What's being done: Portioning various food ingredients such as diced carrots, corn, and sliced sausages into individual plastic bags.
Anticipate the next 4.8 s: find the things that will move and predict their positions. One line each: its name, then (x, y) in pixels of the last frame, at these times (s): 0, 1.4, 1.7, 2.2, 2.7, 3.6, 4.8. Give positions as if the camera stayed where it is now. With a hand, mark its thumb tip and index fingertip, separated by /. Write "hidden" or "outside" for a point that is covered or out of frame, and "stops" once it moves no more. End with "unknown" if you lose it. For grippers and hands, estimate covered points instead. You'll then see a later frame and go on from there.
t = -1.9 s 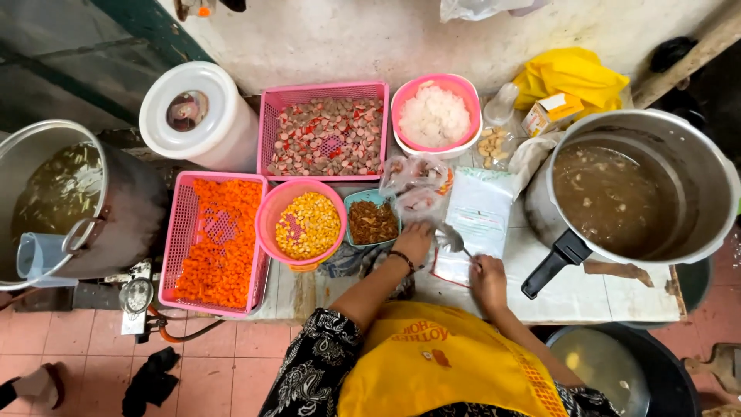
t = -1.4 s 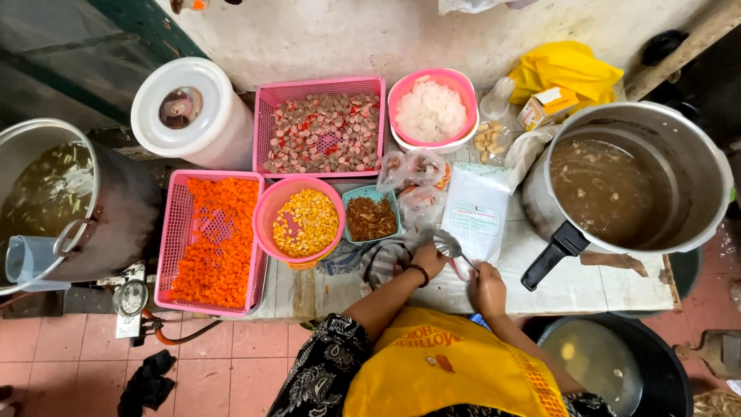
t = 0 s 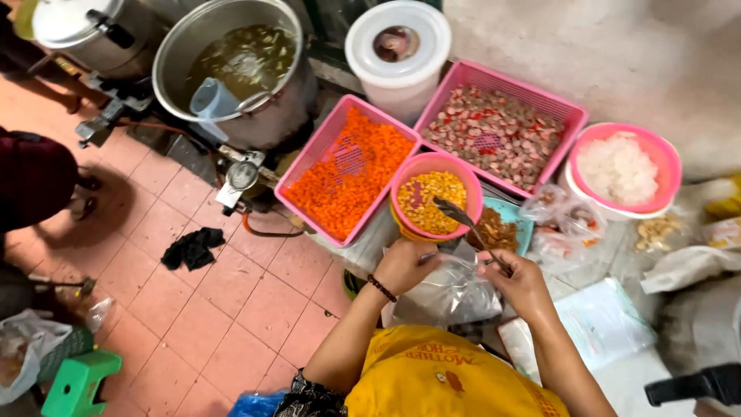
metal serving spoon: (472, 228) (306, 204) (312, 195) (349, 176) (324, 202) (349, 171) (336, 184)
small clear plastic bag: (446, 290) (306, 254) (304, 248) (339, 232) (317, 224) (237, 224) (270, 192)
left hand: (441, 259)/(428, 260) (265, 237)/(276, 238) (257, 238)/(279, 234) (324, 227)/(314, 224) (278, 225)/(279, 226) (227, 237)/(225, 228) (261, 202)/(262, 197)
right hand: (480, 270)/(482, 261) (323, 232)/(313, 245) (329, 238)/(318, 231) (335, 229)/(349, 210) (343, 214)/(346, 202) (363, 184)/(362, 179) (353, 195)/(348, 191)

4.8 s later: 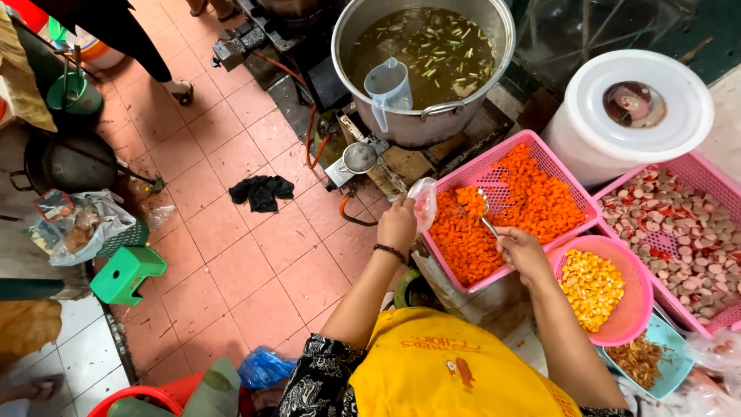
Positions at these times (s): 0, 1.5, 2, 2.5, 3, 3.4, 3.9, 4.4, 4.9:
metal serving spoon: (484, 219) (477, 226) (500, 212) (467, 223) (488, 208) (485, 194) (452, 231) (467, 227) (480, 217)
small clear plastic bag: (423, 205) (425, 209) (430, 207) (423, 205) (442, 208) (430, 204) (406, 199) (415, 201) (435, 203)
left hand: (409, 211)/(411, 206) (406, 211)/(413, 203) (415, 210)/(418, 193) (407, 209)/(410, 191) (426, 211)/(429, 191) (417, 209)/(415, 187) (395, 205)/(392, 183) (400, 204)/(400, 181) (419, 207)/(420, 186)
right hand: (501, 239)/(494, 231) (493, 245)/(486, 237) (509, 229)/(504, 223) (480, 239)/(473, 234) (506, 234)/(498, 226) (502, 222)/(498, 209) (467, 245)/(460, 240) (485, 244)/(478, 237) (499, 241)/(491, 232)

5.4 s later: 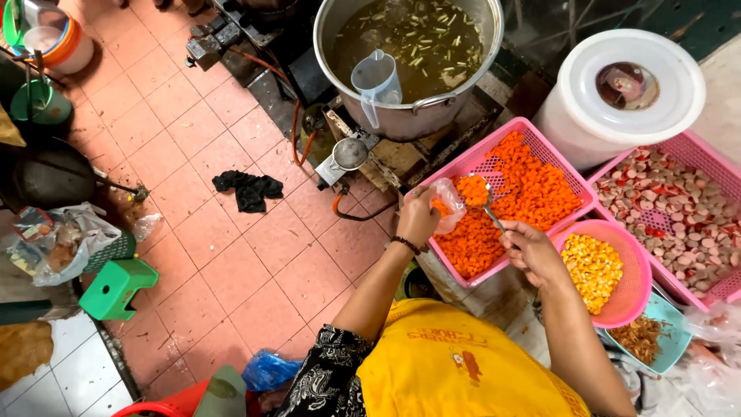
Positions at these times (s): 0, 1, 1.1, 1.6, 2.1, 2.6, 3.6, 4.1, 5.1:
metal serving spoon: (487, 210) (583, 268) (563, 271) (579, 276) (545, 260) (568, 272) (633, 217) (648, 230) (595, 238)
small clear plastic bag: (446, 206) (507, 225) (507, 231) (503, 235) (521, 241) (523, 238) (549, 226) (571, 223) (573, 232)
left hand: (432, 209)/(434, 186) (492, 224)/(498, 207) (494, 231)/(498, 213) (484, 228)/(499, 218) (504, 233)/(521, 217) (505, 236)/(522, 214) (531, 222)/(548, 196) (553, 222)/(570, 194) (557, 232)/(566, 202)
right hand: (508, 235)/(500, 226) (591, 285)/(590, 280) (576, 288)/(574, 281) (594, 304)/(585, 293) (566, 285)/(563, 273) (586, 290)/(581, 283) (640, 238)/(642, 229) (660, 246)/(652, 239) (632, 275)/(623, 255)

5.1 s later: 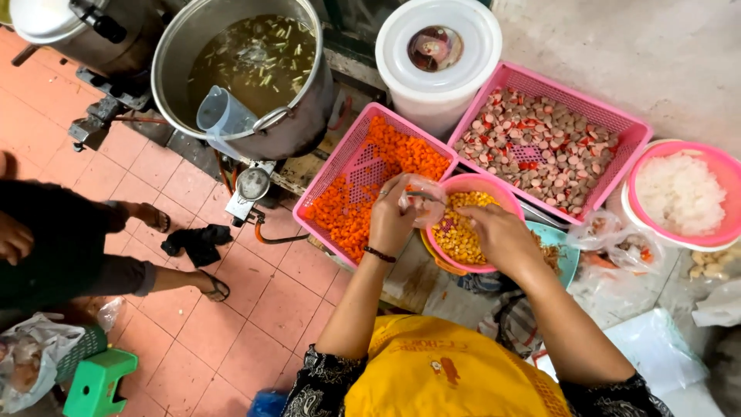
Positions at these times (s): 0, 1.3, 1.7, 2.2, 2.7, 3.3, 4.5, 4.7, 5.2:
metal serving spoon: (438, 202) (563, 258) (514, 244) (703, 219) (660, 220) (643, 222) (568, 273) (561, 277) (515, 270)
small clear plastic bag: (424, 202) (485, 235) (484, 237) (491, 223) (493, 217) (500, 220) (480, 240) (475, 240) (470, 238)
left hand: (411, 206)/(407, 176) (474, 233)/(482, 208) (470, 234)/(483, 209) (476, 222)/(492, 197) (481, 215)/(494, 192) (486, 218)/(499, 194) (462, 231)/(478, 224) (460, 234)/(476, 217) (459, 239)/(473, 217)
right hand: (476, 225)/(466, 209) (591, 287)/(580, 276) (549, 270)/(542, 257) (719, 238)/(715, 234) (677, 240)/(671, 238) (668, 253)/(663, 247) (588, 300)/(584, 293) (578, 302)/(573, 294) (538, 307)/(537, 295)

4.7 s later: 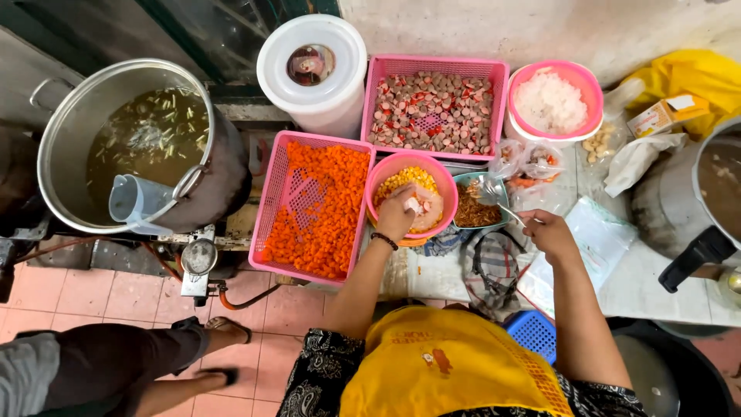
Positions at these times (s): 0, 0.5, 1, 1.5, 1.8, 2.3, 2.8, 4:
metal serving spoon: (504, 206) (463, 213) outside (704, 197) (692, 201) (689, 193) (711, 197) outside
small clear plastic bag: (423, 207) (417, 208) (449, 205) (582, 219) (607, 213) (623, 197) (638, 188) (572, 176)
left hand: (408, 208)/(414, 188) (408, 212)/(412, 188) (432, 205)/(441, 183) (564, 225)/(579, 200) (587, 218)/(605, 190) (601, 200)/(618, 173) (616, 192)/(628, 164) (580, 257)/(577, 253)
right hand: (525, 220)/(519, 216) (493, 234)/(489, 225) outside (708, 212)/(704, 204) (714, 213)/(700, 206) (719, 210)/(706, 206) outside/(731, 215) outside

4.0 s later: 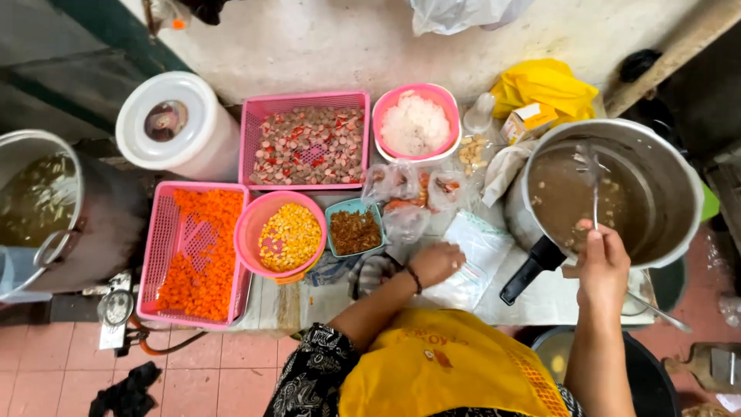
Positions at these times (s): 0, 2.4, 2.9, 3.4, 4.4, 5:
metal serving spoon: (595, 191) hidden hidden (450, 222) (142, 376) (152, 339)
small clear plastic bag: hidden hidden (429, 283) (214, 262) outside (168, 413)
left hand: (453, 269)/(451, 265) (415, 294)/(423, 286) (419, 278)/(417, 276) (189, 304)/(197, 305) outside outside

